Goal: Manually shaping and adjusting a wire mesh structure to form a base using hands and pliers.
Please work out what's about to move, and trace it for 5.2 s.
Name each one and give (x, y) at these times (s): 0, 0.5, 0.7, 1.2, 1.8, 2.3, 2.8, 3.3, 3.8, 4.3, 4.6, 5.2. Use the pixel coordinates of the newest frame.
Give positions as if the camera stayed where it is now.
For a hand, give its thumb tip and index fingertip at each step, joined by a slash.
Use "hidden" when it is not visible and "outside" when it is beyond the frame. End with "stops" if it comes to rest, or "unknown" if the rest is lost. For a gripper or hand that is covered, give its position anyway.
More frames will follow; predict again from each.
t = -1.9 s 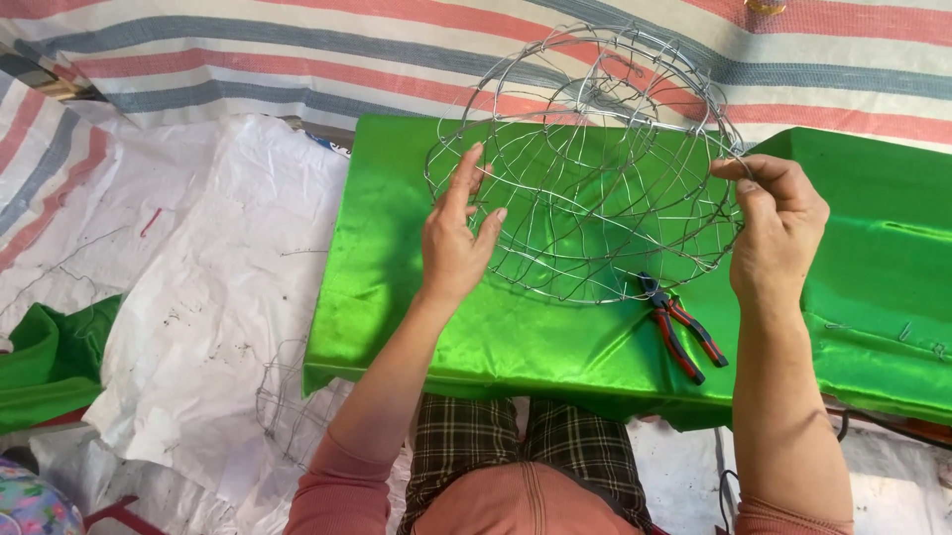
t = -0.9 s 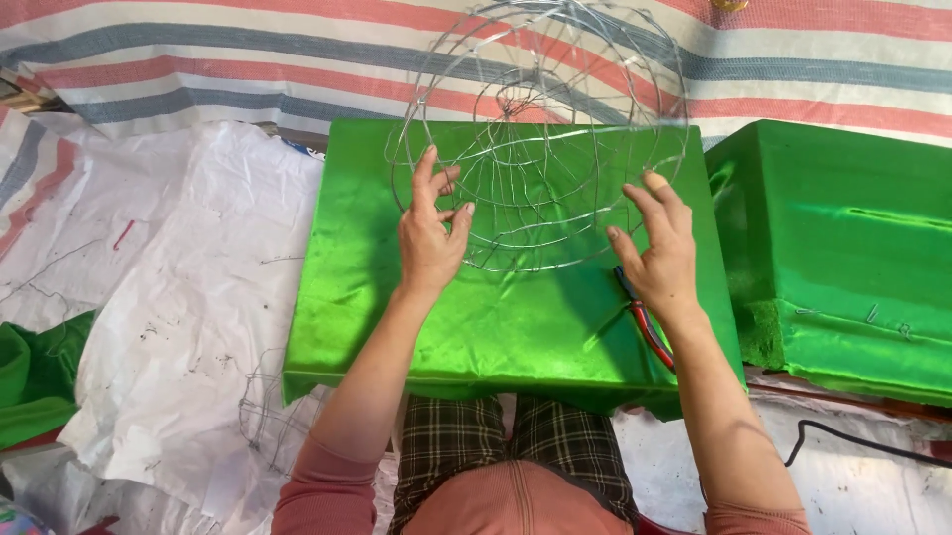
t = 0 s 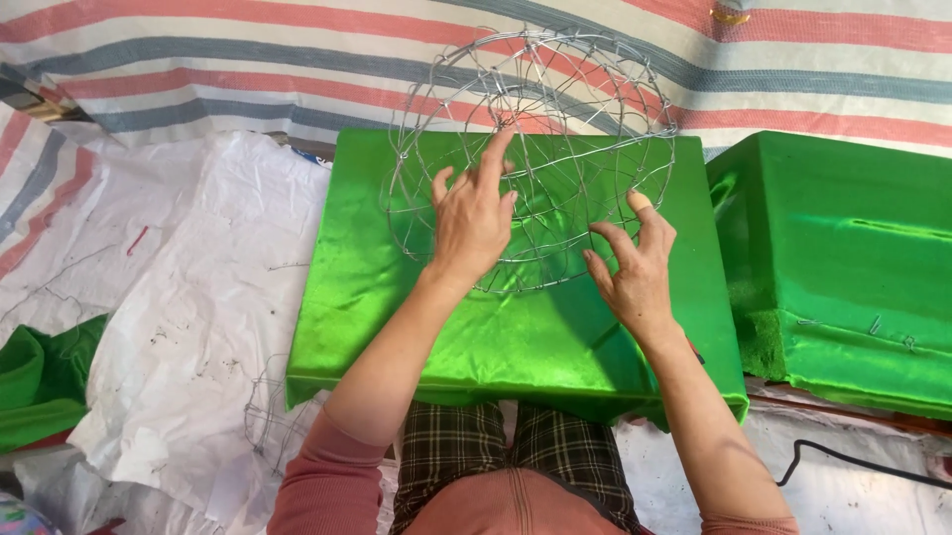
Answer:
round wire mesh basket frame: (530, 160) (527, 165) (527, 166) (528, 175) (532, 177) (530, 178) (528, 181) (528, 180) (516, 172) (512, 170) (517, 167) (522, 169)
left hand: (505, 192)/(508, 133) (487, 191)/(506, 161) (490, 193)/(508, 164) (496, 198)/(509, 164) (500, 202)/(483, 155) (503, 211)/(485, 158) (503, 215)/(484, 160) (503, 222)/(481, 163) (500, 221)/(468, 160) (511, 279)/(481, 233) (531, 306)/(524, 270) (512, 296)/(528, 283)
right hand: (588, 248)/(594, 226) (554, 252)/(557, 240) (519, 235)/(524, 222) (518, 221)/(528, 236) (549, 233)/(552, 239) (582, 228)/(588, 215) (550, 296)/(560, 254) (549, 306)/(547, 266) (592, 278)/(585, 233) (586, 263)/(583, 247) (585, 266)/(587, 252) (581, 276)/(582, 262)

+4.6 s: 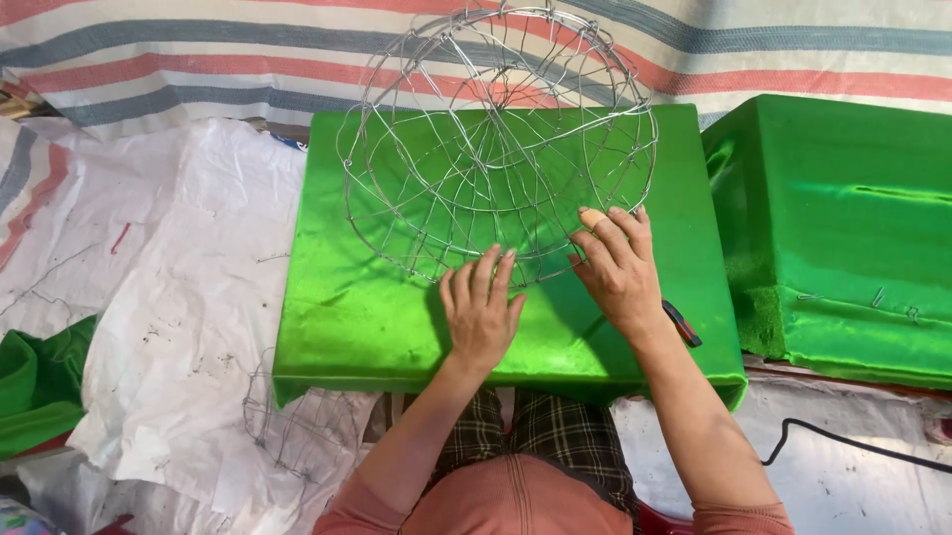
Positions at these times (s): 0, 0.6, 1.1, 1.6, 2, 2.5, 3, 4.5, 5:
left hand: (521, 291)/(511, 255) (500, 282)/(516, 268) (494, 278)/(508, 263) (486, 289)/(467, 285) (476, 292)/(451, 261) (477, 287)/(463, 254) (496, 283)/(469, 260) (499, 283)/(487, 251) (432, 276)/(367, 253)
right hand: (574, 248)/(574, 234) (570, 259)/(570, 245) (603, 242)/(624, 211) (590, 230)/(615, 203) (584, 236)/(627, 201) (528, 264)/(533, 246) (522, 280)/(513, 252) (533, 269)/(542, 234) (532, 267)/(535, 231)

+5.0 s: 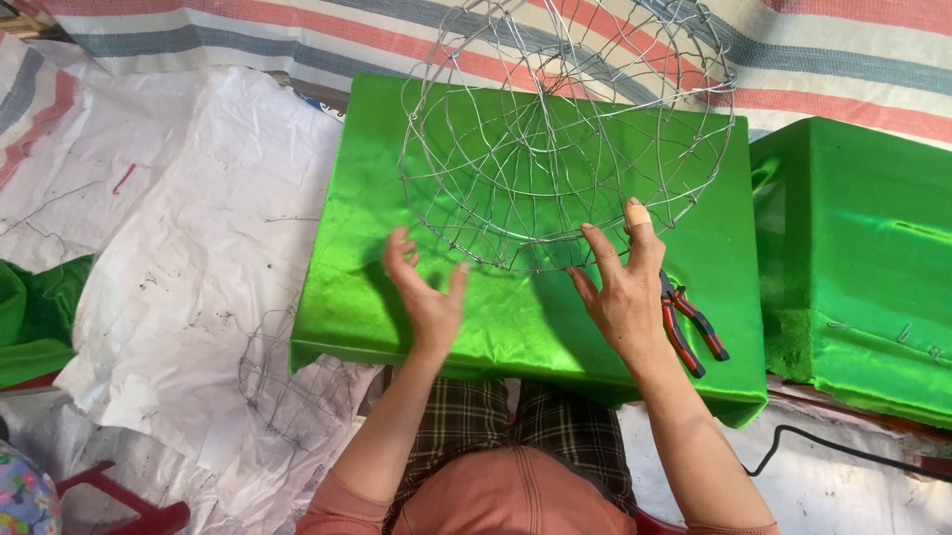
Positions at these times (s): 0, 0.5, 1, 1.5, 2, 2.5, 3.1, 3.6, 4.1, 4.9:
round wire mesh basket frame: (567, 123) (568, 124) (570, 125) (571, 127) (571, 131) (547, 134) (571, 125) (566, 126) (572, 130) (558, 126)
left hand: (467, 260)/(405, 228) (448, 243)/(416, 220) (459, 240)/(449, 233) (446, 236)/(442, 227) (464, 240)/(468, 244) (472, 254)/(458, 237) (455, 243)/(460, 237) (473, 250)/(467, 229) (481, 254)/(472, 230) (469, 249)/(468, 236)
right hand: (572, 264)/(586, 228) (574, 266)/(586, 229) (572, 267)/(584, 231) (572, 268)/(583, 235) (574, 270)/(585, 237) (568, 269)/(567, 238) (574, 265)/(580, 230) (543, 270)/(542, 246) (508, 262)/(503, 249) (524, 266)/(523, 240)

